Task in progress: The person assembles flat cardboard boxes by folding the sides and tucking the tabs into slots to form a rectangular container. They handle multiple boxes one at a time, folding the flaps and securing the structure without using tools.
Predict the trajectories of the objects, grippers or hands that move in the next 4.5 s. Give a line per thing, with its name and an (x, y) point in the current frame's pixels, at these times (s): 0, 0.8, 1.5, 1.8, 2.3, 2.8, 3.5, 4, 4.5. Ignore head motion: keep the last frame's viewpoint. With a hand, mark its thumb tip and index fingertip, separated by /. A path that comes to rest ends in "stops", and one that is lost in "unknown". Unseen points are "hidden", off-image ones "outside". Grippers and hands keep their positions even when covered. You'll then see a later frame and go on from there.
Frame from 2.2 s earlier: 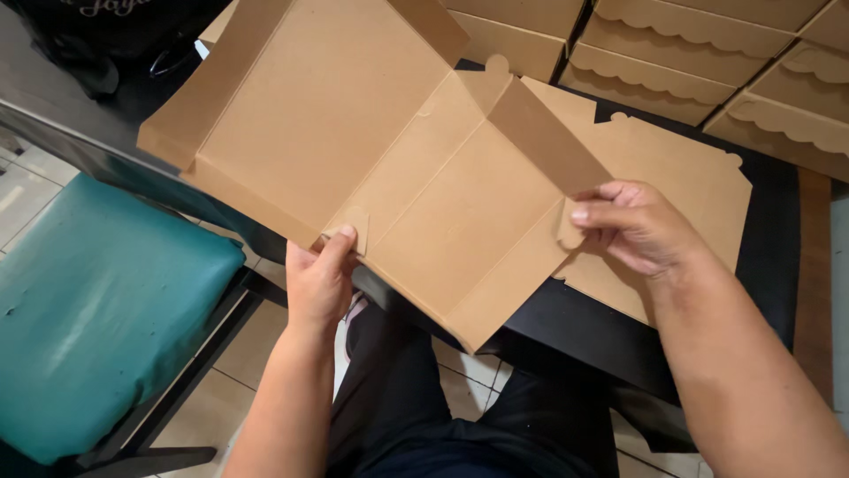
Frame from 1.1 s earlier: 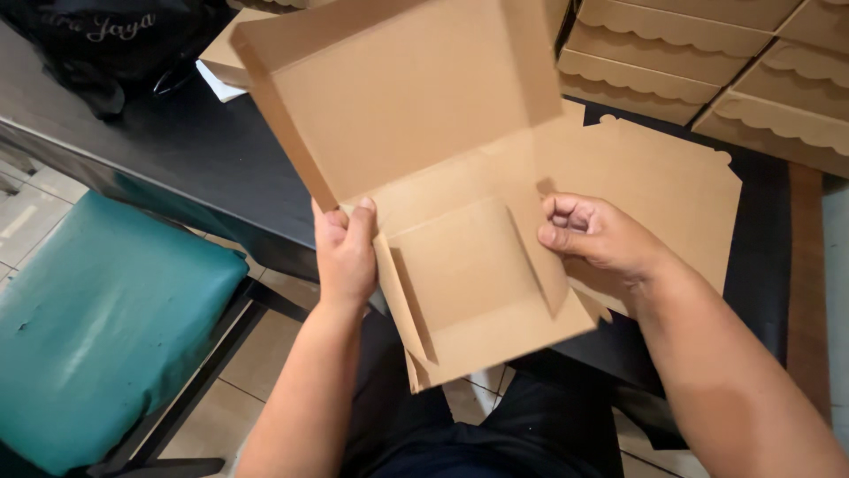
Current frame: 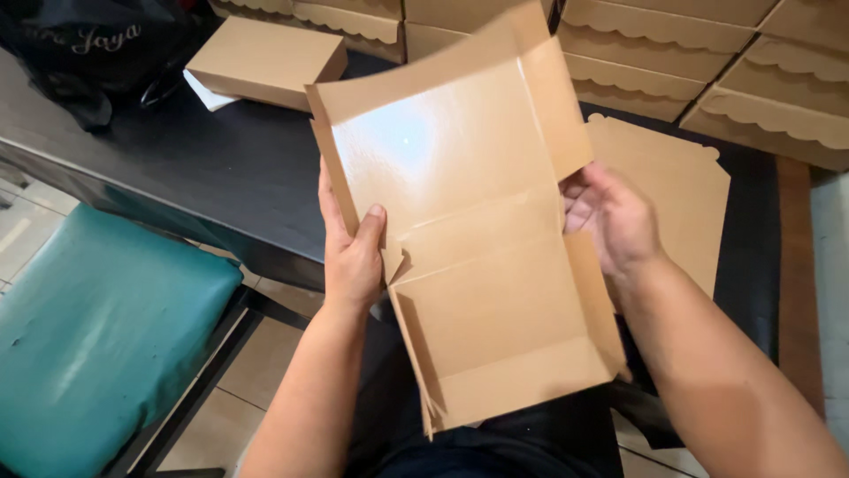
brown cardboard box blank with hinged lid: (471, 239) (497, 285) (510, 297) (517, 295) (554, 201) (571, 211) (508, 190) stops
left hand: (379, 214)/(332, 158) (420, 232)/(392, 165) (427, 239)/(411, 167) (436, 239)/(419, 169) (460, 120)/(402, 40) (714, 46)/(680, 49) (633, 125)/(626, 122) (636, 137)/(625, 137) (635, 132)/(625, 132)
right hand: (594, 175)/(560, 173) (592, 157)/(588, 160) (642, 134)/(605, 131) (632, 137)/(625, 144) (656, 115)/(724, 75) (606, 147)/(680, 103) (659, 130)/(660, 129) (656, 132)/(655, 132) (656, 140)/(650, 133)

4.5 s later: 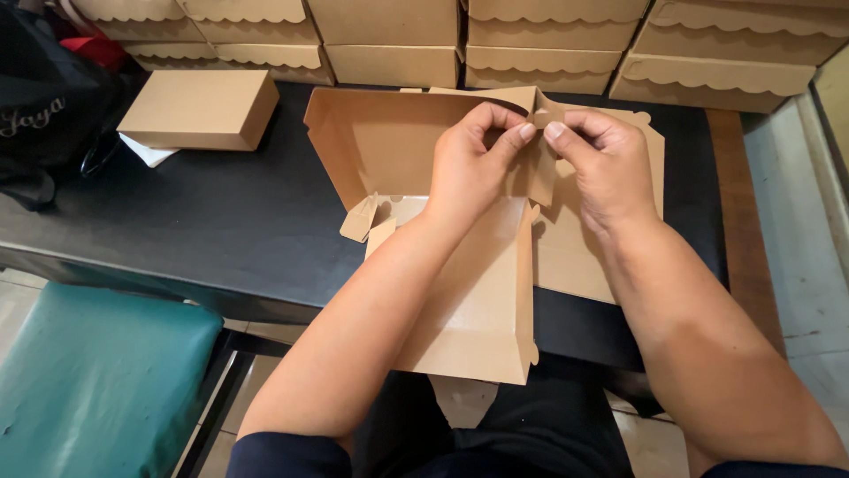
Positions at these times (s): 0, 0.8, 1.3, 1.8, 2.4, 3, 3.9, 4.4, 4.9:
brown cardboard box blank with hinged lid: (422, 202) (413, 205) (412, 206) (415, 205) (413, 210) (428, 203) (514, 226) (585, 223) (546, 214)
left hand: (529, 129)/(522, 129) (510, 128)/(511, 129) (519, 129)/(519, 122) (514, 130)/(512, 128) (516, 137)/(510, 129) (538, 175)/(534, 135) (451, 145)/(456, 72) (565, 137)/(568, 76) (488, 128)/(482, 94)
right hand: (550, 132)/(545, 125) (520, 144)/(527, 130) (533, 139)/(538, 126) (528, 141)/(532, 134) (528, 140)/(529, 134) (562, 124)/(565, 108) (605, 135)/(566, 119) (644, 140)/(653, 138) (545, 114)/(550, 109)

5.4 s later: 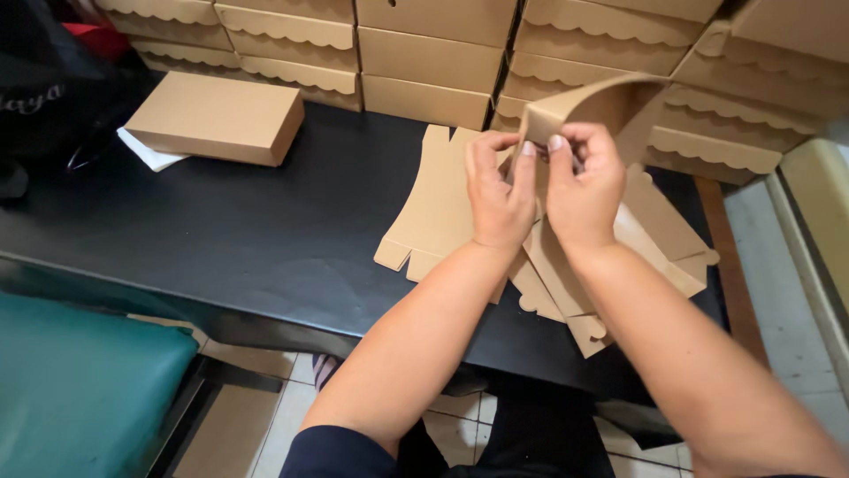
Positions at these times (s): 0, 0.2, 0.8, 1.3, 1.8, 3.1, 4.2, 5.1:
brown cardboard box blank with hinged lid: (624, 219) (633, 224) (654, 220) (656, 213) (661, 220) (659, 217) (645, 220) (629, 208)
left hand: (527, 149)/(513, 138) (540, 154)/(532, 144) (555, 157)/(551, 148) (549, 155)/(544, 149) (554, 162)/(550, 155) (563, 174)/(557, 153) (559, 166)/(564, 130) (533, 147)/(524, 126)
right hand: (555, 136)/(559, 131) (566, 153)/(569, 144) (564, 159)/(568, 158) (570, 155)/(562, 157) (567, 163)/(568, 158) (572, 156)/(577, 141) (562, 167)/(559, 146) (523, 192)/(512, 166)

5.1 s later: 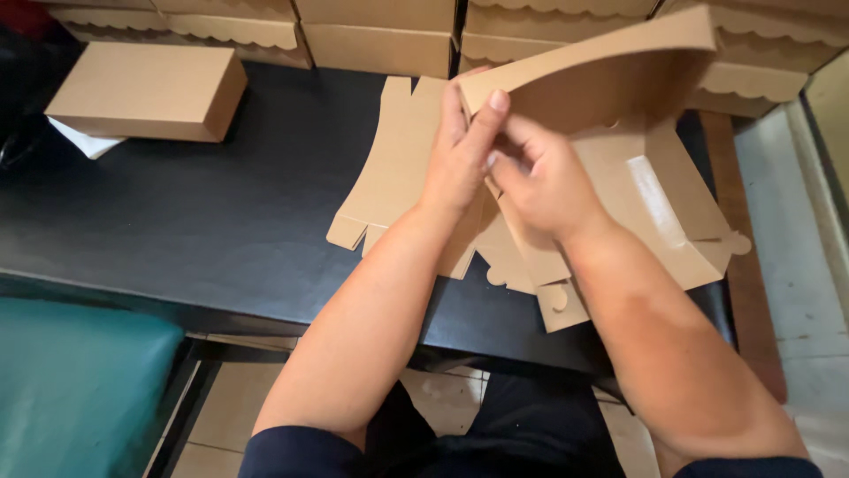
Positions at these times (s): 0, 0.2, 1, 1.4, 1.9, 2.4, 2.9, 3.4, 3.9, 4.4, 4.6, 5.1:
brown cardboard box blank with hinged lid: (610, 166) (597, 167) (544, 201) (542, 201) (529, 184) (518, 174) (538, 184) (512, 189) (507, 174) (514, 162) (513, 158) (510, 164)
left hand: (496, 99)/(489, 73) (483, 109)/(477, 92) (477, 115)/(475, 95) (478, 94)/(475, 91) (439, 68)/(403, 51) (488, 99)/(478, 98) (547, 163)/(546, 151) (574, 168)/(552, 137) (556, 207)/(570, 148) (563, 200)/(573, 180) (561, 199)/(574, 173) (562, 226)/(560, 169)
right hand: (487, 155)/(473, 125) (479, 160)/(463, 145) (524, 112)/(525, 99) (555, 114)/(558, 99) (663, 62)/(670, 40) (613, 139)/(601, 144) (604, 156)/(588, 154) (594, 165)/(582, 153) (613, 145)/(602, 152) (586, 172)/(576, 153) (579, 179)/(576, 149) (577, 183)/(584, 133)

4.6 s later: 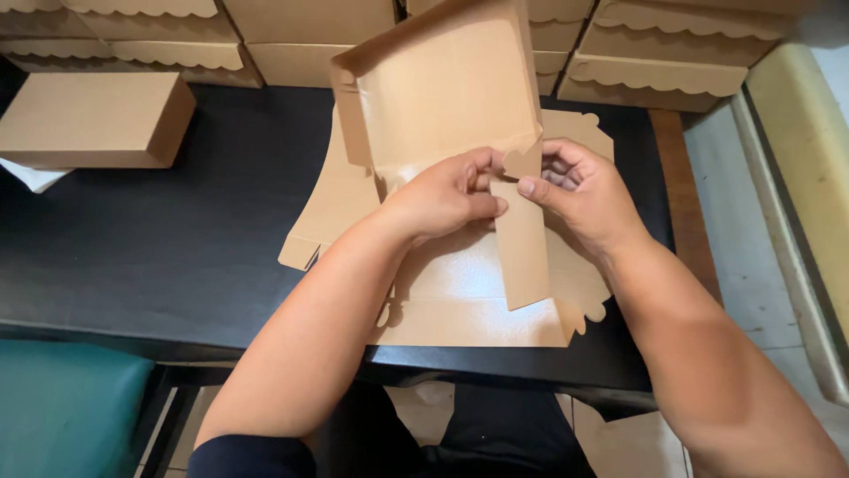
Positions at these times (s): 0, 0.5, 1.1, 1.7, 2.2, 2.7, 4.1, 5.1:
brown cardboard box blank with hinged lid: (458, 166) (452, 173) (451, 169) (418, 151) (426, 140) (441, 132) (439, 132) (445, 137)
left hand: (508, 204)/(520, 177) (508, 232)/(502, 174) (510, 220)/(513, 179) (507, 186)/(506, 154) (518, 172)/(511, 128) (514, 176)/(511, 147) (514, 166)/(504, 138) (508, 160)/(504, 144)
right hand: (523, 184)/(519, 153) (519, 188)/(522, 137) (534, 183)/(532, 140) (527, 179)/(526, 167) (533, 158)/(540, 155) (534, 167)/(529, 154) (542, 163)/(552, 149) (531, 171)/(562, 151)

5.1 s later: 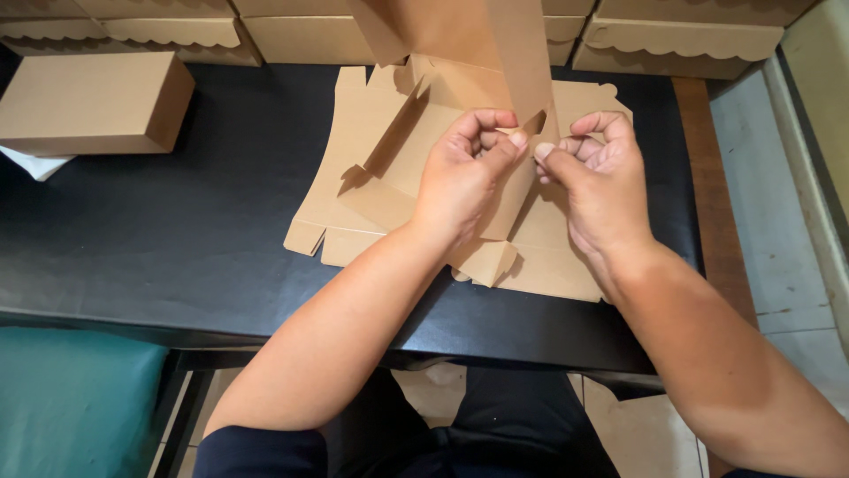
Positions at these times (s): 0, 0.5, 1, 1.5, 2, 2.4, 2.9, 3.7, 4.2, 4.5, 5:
brown cardboard box blank with hinged lid: (451, 113) (452, 114) (449, 116) (451, 114) (445, 116) (446, 120) (459, 119) (515, 123) (512, 129) (520, 131) (526, 137)
left hand: (519, 137)/(514, 121) (523, 139)/(521, 129) (520, 139)/(526, 130) (528, 145)/(529, 140) (520, 140)/(524, 133) (528, 150)/(536, 136) (523, 148)/(544, 140) (443, 106)/(436, 84) (430, 85)/(432, 63) (440, 88)/(430, 77) (447, 84)/(460, 76)
right hand: (543, 149)/(577, 127) (546, 147)/(566, 129) (544, 155)/(560, 129) (543, 163)/(558, 134) (544, 155)/(552, 136) (538, 156)/(548, 147) (550, 133)/(552, 117) (595, 100)/(573, 90) (602, 103)/(595, 80) (594, 108)/(608, 71) (633, 84)/(622, 67)

